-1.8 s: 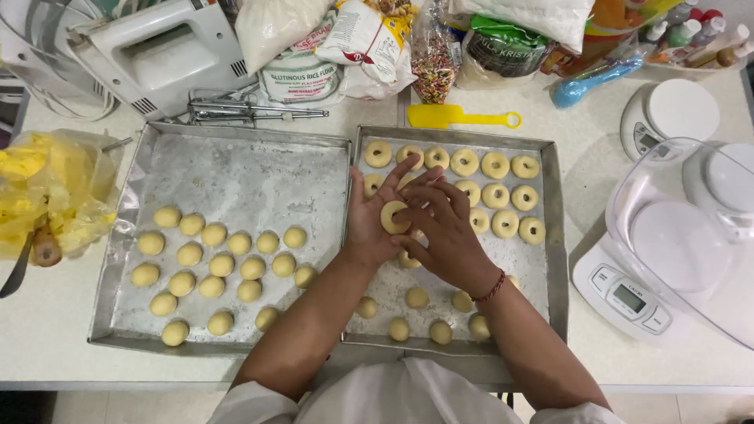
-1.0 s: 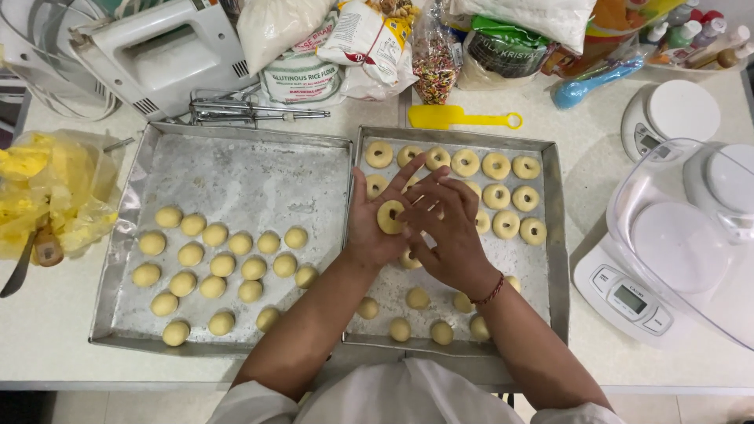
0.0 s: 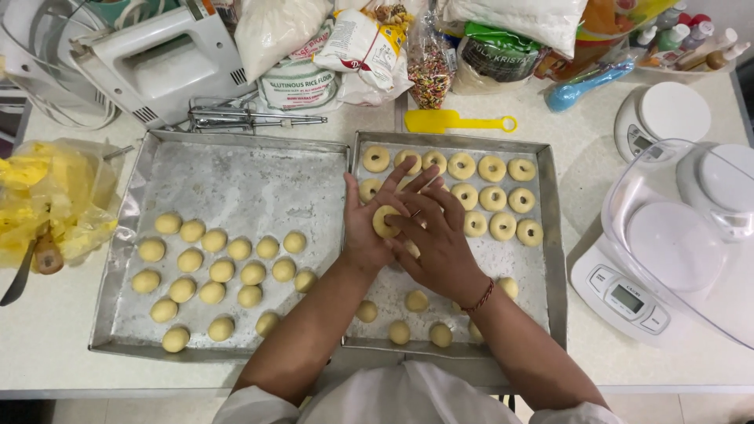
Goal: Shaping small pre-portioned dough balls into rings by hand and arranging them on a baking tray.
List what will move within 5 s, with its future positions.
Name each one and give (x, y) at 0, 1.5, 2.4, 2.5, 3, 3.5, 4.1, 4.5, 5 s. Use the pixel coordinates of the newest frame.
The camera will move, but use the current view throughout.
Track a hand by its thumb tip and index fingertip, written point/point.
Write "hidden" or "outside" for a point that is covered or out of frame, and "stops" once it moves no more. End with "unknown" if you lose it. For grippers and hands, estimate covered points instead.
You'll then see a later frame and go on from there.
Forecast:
small pale yellow dough piece: (386, 221) (393, 221) (395, 218) (406, 217) (450, 242) (442, 262) (442, 254) stops
small pale yellow dough piece: (295, 241) (295, 241) (295, 241) (295, 241) (295, 241) (295, 241) (295, 241) (297, 242) (371, 244)
left hand: (340, 175)/(414, 159) (345, 173)/(416, 161) (345, 176)/(403, 169) (348, 176)/(409, 170) (351, 175)/(397, 168) (373, 173)/(399, 169) (293, 241)/(285, 209) (300, 254)/(292, 221) (384, 260)/(379, 233)
right hand: (385, 240)/(391, 220) (390, 240)/(396, 227) (390, 242)/(402, 209) (401, 231)/(404, 200) (448, 249)/(441, 233) (450, 284)/(448, 249) (456, 255)/(463, 238) (451, 252)/(454, 250) (427, 266)/(427, 243)

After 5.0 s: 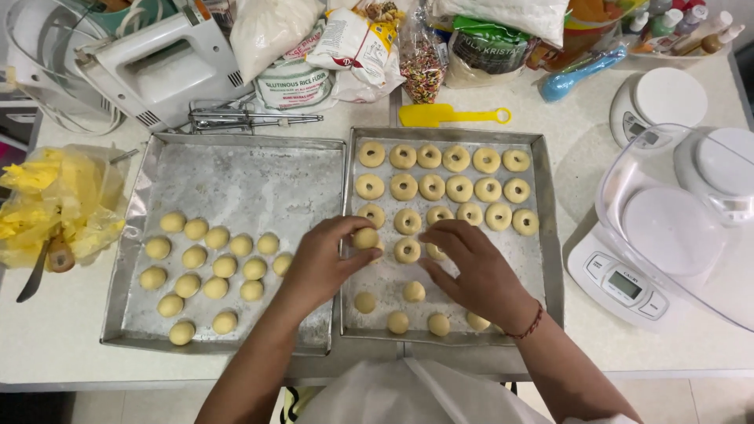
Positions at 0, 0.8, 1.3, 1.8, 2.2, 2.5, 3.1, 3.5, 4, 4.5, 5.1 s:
small pale yellow dough piece: (365, 238) (387, 218) (380, 220) (379, 222) stops
left hand: (379, 253)/(374, 227) (340, 168)/(412, 153) (328, 175)/(402, 153) (326, 173)/(402, 148) (327, 172)/(401, 147) (326, 175)/(398, 148) (321, 173)/(397, 145) stops
right hand: (421, 257)/(420, 235) (387, 252)/(398, 195) (375, 278)/(373, 214) (373, 289)/(365, 221) (377, 281)/(374, 211) (377, 276)/(378, 206) (377, 274)/(376, 208) (374, 283)/(369, 218) (371, 283)/(367, 217) (373, 274)/(369, 213) (371, 272)/(367, 214)

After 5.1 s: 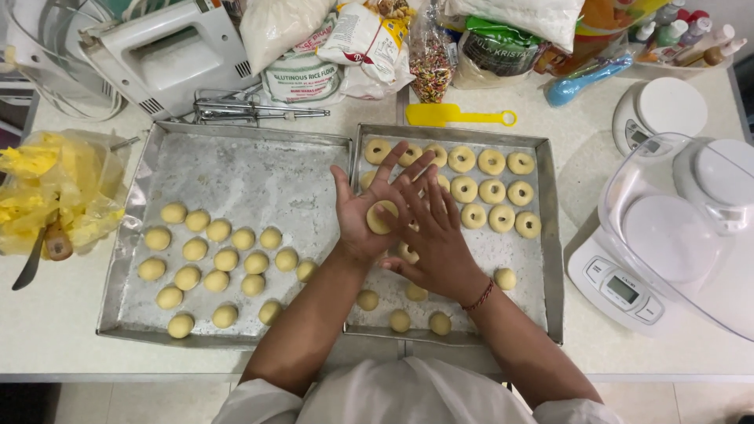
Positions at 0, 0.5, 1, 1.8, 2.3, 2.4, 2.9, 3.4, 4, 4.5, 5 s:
small pale yellow dough piece: (382, 217) (383, 217) (385, 220) (387, 220) (396, 221) (401, 224) (403, 216) (400, 212) (398, 213) (403, 213) (405, 216)
left hand: (328, 166)/(404, 141) (331, 166)/(407, 143) (330, 167)/(409, 143) (337, 167)/(415, 146) (341, 172)/(416, 151) (352, 171)/(433, 158) (354, 169)/(426, 157) (351, 165)/(425, 154) (345, 169)/(415, 155) (352, 164)/(424, 154) (356, 163)/(420, 153)
right hand: (376, 268)/(374, 210) (380, 257)/(387, 218) (376, 264)/(385, 226) (377, 258)/(389, 225) (399, 234)/(400, 223) (408, 221)/(404, 220) (419, 206)/(420, 196) (391, 229)/(403, 209) (391, 234)/(399, 216) (404, 222)/(405, 218) (404, 222)/(405, 195)

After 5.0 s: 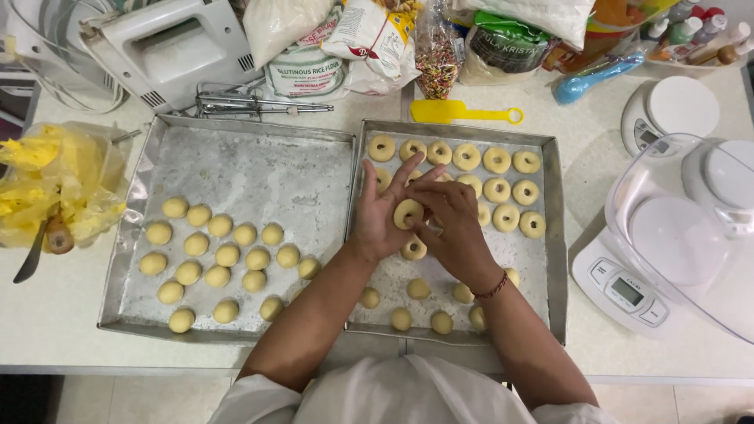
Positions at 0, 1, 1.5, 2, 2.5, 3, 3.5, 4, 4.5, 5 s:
small pale yellow dough piece: (409, 214) (450, 193) (479, 251) (481, 241) stops
small pale yellow dough piece: (174, 208) (174, 208) (174, 208) (174, 208) (180, 206) (173, 204) (397, 208) (430, 219) (400, 213) (397, 214)
left hand: (360, 160)/(425, 151) (434, 191)/(435, 185) (417, 181)/(418, 170) (400, 220)/(414, 200) (176, 208)/(184, 208) (182, 205)/(173, 206) (409, 223)/(395, 175) (397, 159)/(448, 175) (353, 159)/(428, 146) (348, 157)/(427, 140)
right hand: (408, 221)/(410, 194) (448, 199)/(461, 172) (484, 255)/(478, 243) (507, 220)/(518, 221) (513, 208)/(508, 216) (515, 212)/(512, 216) (436, 240)/(443, 204) (414, 230)/(424, 199) (392, 268)/(394, 201) (392, 273)/(396, 197)

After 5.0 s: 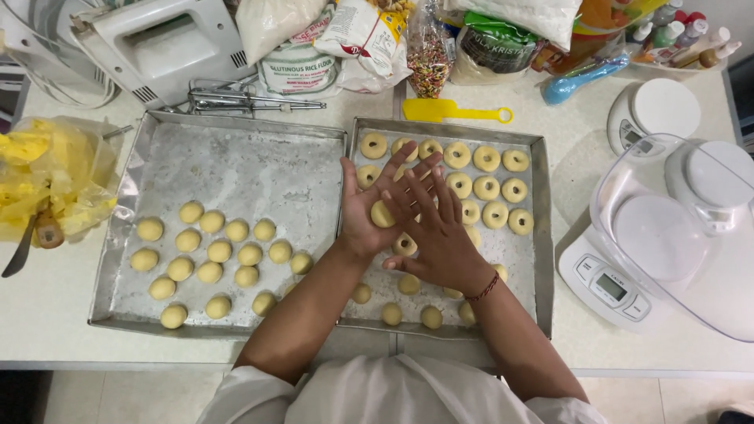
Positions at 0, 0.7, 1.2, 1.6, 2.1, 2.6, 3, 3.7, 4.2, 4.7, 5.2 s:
right hand: (380, 271)/(384, 196) (373, 285)/(372, 210) (372, 280)/(376, 203) (370, 273)/(381, 195) (372, 279)/(372, 209) (373, 268)/(378, 200) (372, 270)/(379, 198) (371, 277)/(375, 206) (374, 272)/(371, 210) (378, 258)/(386, 215) (376, 253)/(386, 218)

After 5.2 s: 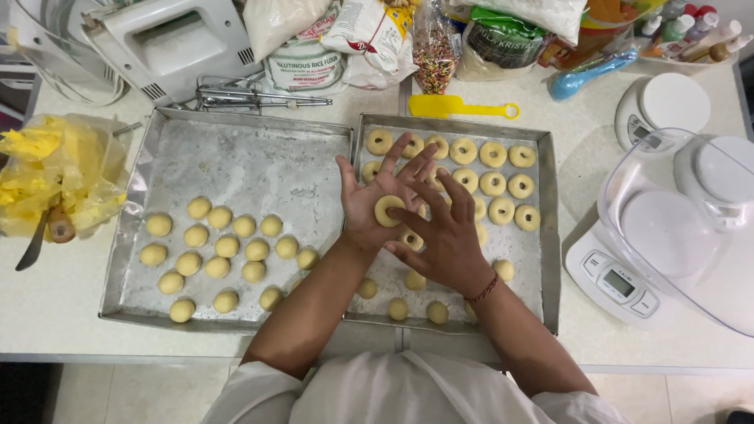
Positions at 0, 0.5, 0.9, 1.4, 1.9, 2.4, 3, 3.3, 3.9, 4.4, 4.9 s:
small pale yellow dough piece: (390, 211) (397, 214) (398, 210) (394, 209) (405, 213) (413, 198) (398, 205) (402, 205) (402, 206) (412, 213) (507, 236)
left hand: (335, 156)/(409, 132) (343, 158)/(427, 142) (342, 154)/(424, 139) (346, 155)/(420, 144) (359, 154)/(440, 153) (362, 150)/(436, 153) (351, 157)/(420, 146) (364, 154)/(430, 151) (371, 152)/(443, 156) (370, 155)/(432, 154) (367, 155)/(417, 154)
right hand: (382, 247)/(392, 213) (380, 246)/(402, 213) (380, 241)/(402, 211) (384, 237)/(395, 213) (420, 201)/(419, 190) (406, 205)/(416, 193) (398, 218)/(403, 208) (390, 220)/(402, 207) (404, 213)/(411, 209) (410, 219)/(419, 200) (510, 241)/(511, 222)

